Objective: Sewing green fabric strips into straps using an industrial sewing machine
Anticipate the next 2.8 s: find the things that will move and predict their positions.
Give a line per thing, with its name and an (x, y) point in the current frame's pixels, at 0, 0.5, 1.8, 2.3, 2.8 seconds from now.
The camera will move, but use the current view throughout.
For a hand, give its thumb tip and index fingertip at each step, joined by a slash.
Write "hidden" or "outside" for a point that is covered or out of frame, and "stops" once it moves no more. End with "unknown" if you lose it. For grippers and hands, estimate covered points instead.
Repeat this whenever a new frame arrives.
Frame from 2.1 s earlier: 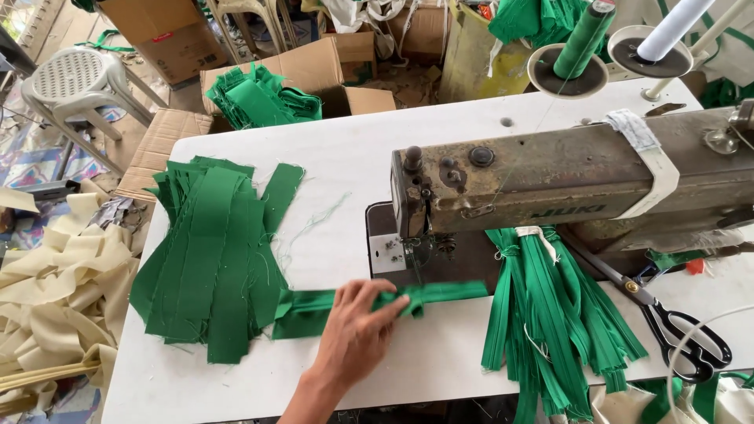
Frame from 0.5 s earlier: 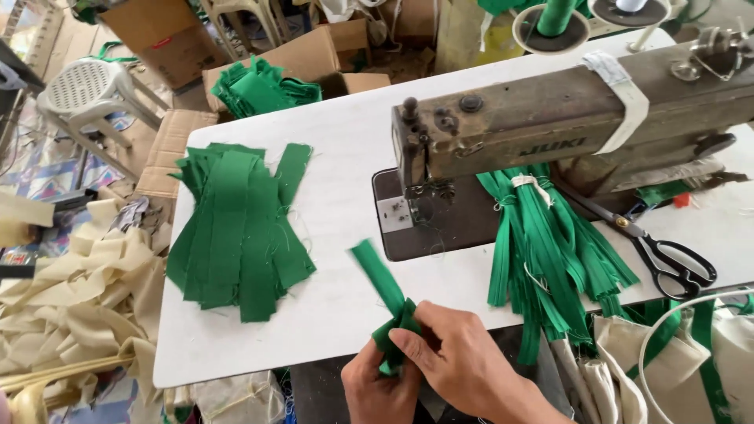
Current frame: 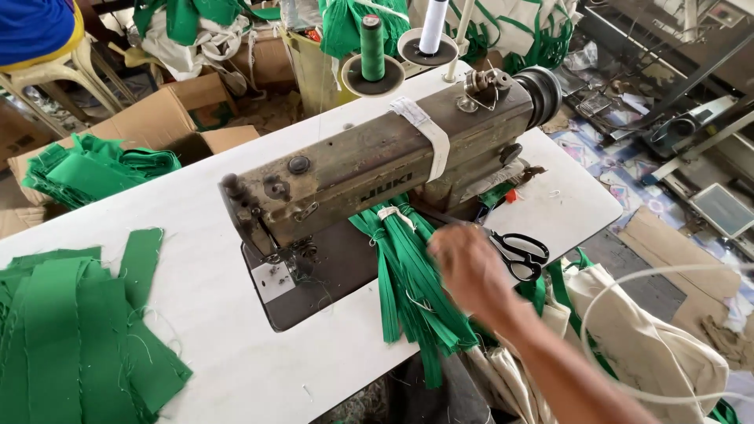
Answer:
green zipper with sewn-on fabric strip: (291, 404) (298, 402) (299, 419) (312, 393) outside
black tailor's scissors: (495, 241) (484, 248) (431, 378) (366, 414) hidden
right hand: (445, 269)/(425, 260) (481, 262)/(465, 239) (406, 394)/(421, 379) outside unknown

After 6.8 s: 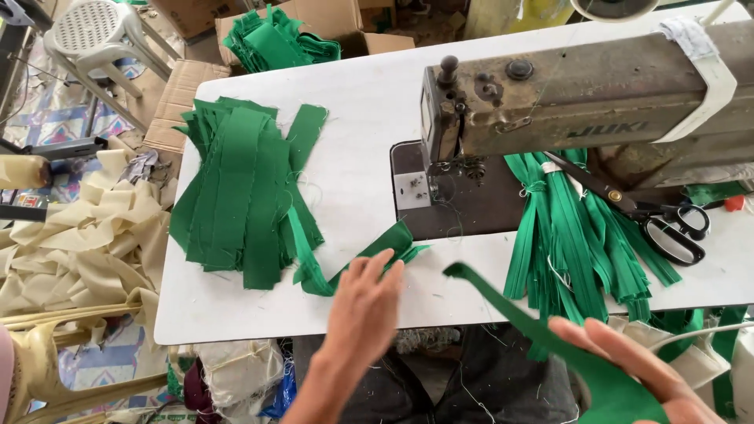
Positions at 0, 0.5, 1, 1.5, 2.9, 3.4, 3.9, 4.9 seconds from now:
green zipper with sewn-on fabric strip: (348, 273) (371, 308) (358, 291) (388, 280) (399, 286) (403, 286) (402, 281) (417, 286)
green fabric strip: (577, 359) (432, 280) (426, 282) (419, 263) (423, 294) (424, 296) (425, 287) hidden
left hand: (386, 287)/(394, 258) (388, 294)/(367, 257) (365, 303)/(359, 274) (400, 279)/(405, 255) (403, 252)/(383, 232) (407, 246)/(394, 238) (406, 253)/(397, 256) (420, 282)/(407, 289)
right hand: (640, 396)/(584, 325) (425, 367)/(444, 369) (420, 323)/(437, 322) (420, 302)/(409, 299) (421, 285)/(413, 285) (418, 289)/(416, 286) (490, 345)/(493, 356) (430, 277)/(427, 262)

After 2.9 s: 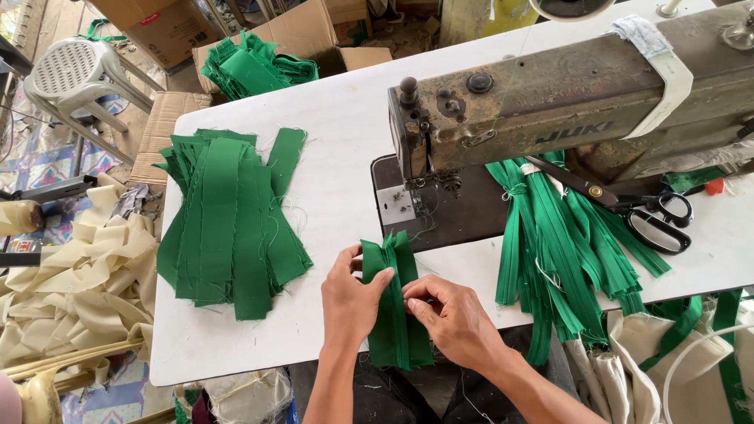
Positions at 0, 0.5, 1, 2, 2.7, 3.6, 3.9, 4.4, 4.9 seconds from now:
green zipper with sewn-on fabric strip: (389, 303) (393, 302) (392, 297) (403, 304) (406, 314) (405, 310) (407, 310) (410, 317) (419, 326)
green fabric strip: (413, 309) (415, 310) (415, 301) hidden hidden hidden hidden (264, 274) hidden
left hand: (389, 269)/(369, 249) (394, 261)/(381, 253) (393, 269)/(385, 272) (408, 299)/(395, 307) (402, 288)/(403, 275) (400, 274)/(406, 270) (401, 268)/(407, 264) (244, 264)/(236, 250) (406, 289)/(398, 283)
right hand: (410, 301)/(403, 300) (407, 304)/(405, 301) (474, 363)/(478, 374) (414, 294)/(410, 279) (418, 294)/(411, 290) (425, 287)/(428, 290) (427, 287)/(428, 289) (433, 287)/(433, 292) (432, 287)/(422, 289)

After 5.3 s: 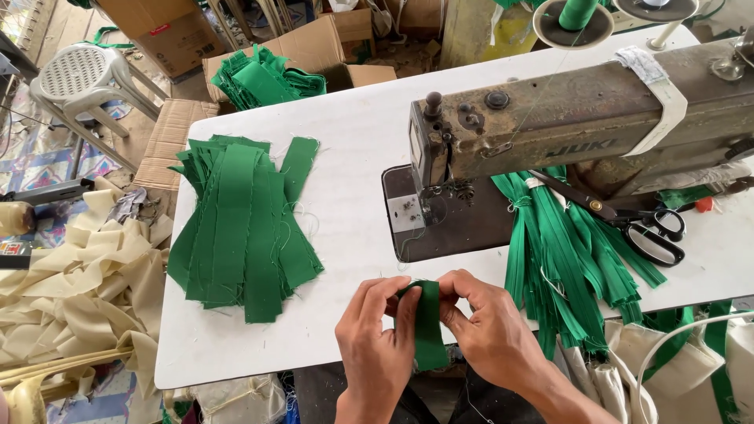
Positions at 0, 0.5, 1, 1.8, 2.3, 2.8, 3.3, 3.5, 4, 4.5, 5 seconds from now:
green zipper with sewn-on fabric strip: (426, 324) (425, 325) (428, 324) (434, 325) (429, 319) (403, 305) (380, 291) (360, 287) (389, 305) (396, 309) (408, 310)
left hand: (414, 291)/(409, 281) (418, 295)/(416, 289) (417, 293)/(416, 291) (434, 320)/(430, 309) (428, 310)/(415, 290) (399, 275)/(366, 243) (365, 267)/(314, 240) (351, 319)/(295, 304) (392, 379)/(375, 346) (403, 313)/(399, 316) (411, 323)/(409, 312)
right hand: (435, 302)/(428, 307) (436, 311)/(439, 290) (437, 312)/(430, 309) (443, 315)/(432, 312) (443, 303)/(431, 303) (410, 322)/(407, 255) (393, 306)/(387, 305) (400, 274)/(378, 266) (419, 345)/(409, 330) (442, 343)/(434, 334) (425, 315)/(419, 301)

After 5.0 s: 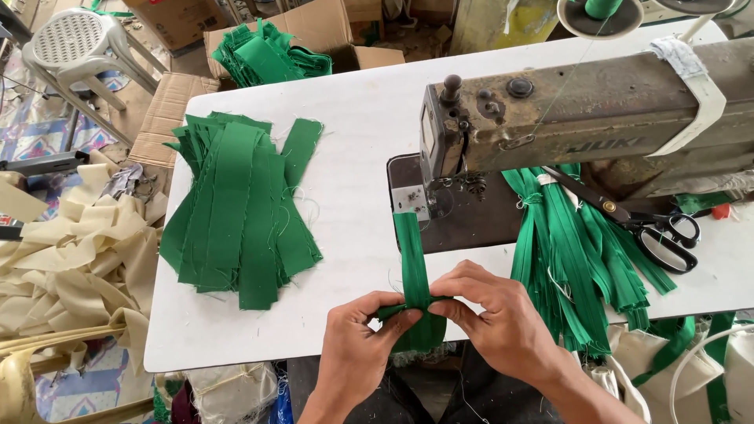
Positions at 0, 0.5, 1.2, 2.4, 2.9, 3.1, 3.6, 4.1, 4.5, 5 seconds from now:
green zipper with sewn-on fabric strip: (417, 302) (420, 304) (419, 304) (422, 301) (417, 303) (413, 304) (415, 320) (416, 312) (416, 308) (414, 304)
right hand: (434, 308)/(429, 293) (436, 306)/(435, 313) (433, 308)/(429, 305) (444, 295)/(437, 289) (442, 299)/(436, 294) (443, 301)/(433, 302) (438, 311)/(438, 312) (439, 307)/(440, 293) (433, 315)/(437, 293) (436, 313)/(439, 288)

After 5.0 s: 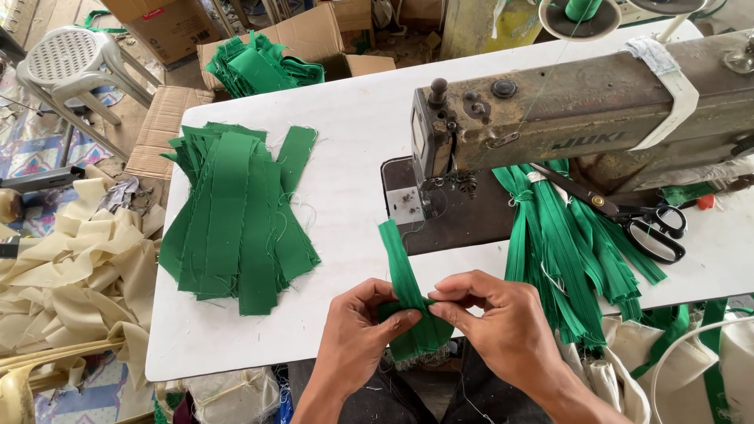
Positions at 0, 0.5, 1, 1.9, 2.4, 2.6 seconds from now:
green zipper with sewn-on fabric strip: (411, 304) (411, 305) (418, 306) (430, 327) (430, 341) (435, 341)
left hand: (419, 311)/(413, 302) (419, 314)/(420, 305) (426, 315)/(425, 308) (435, 350)/(423, 334) (444, 351)/(433, 300) (450, 350)/(447, 303)
right hand: (433, 312)/(435, 286) (432, 315)/(426, 293) (433, 316)/(433, 288) (437, 335)/(440, 323) (436, 345)/(440, 304) (450, 338)/(438, 294)

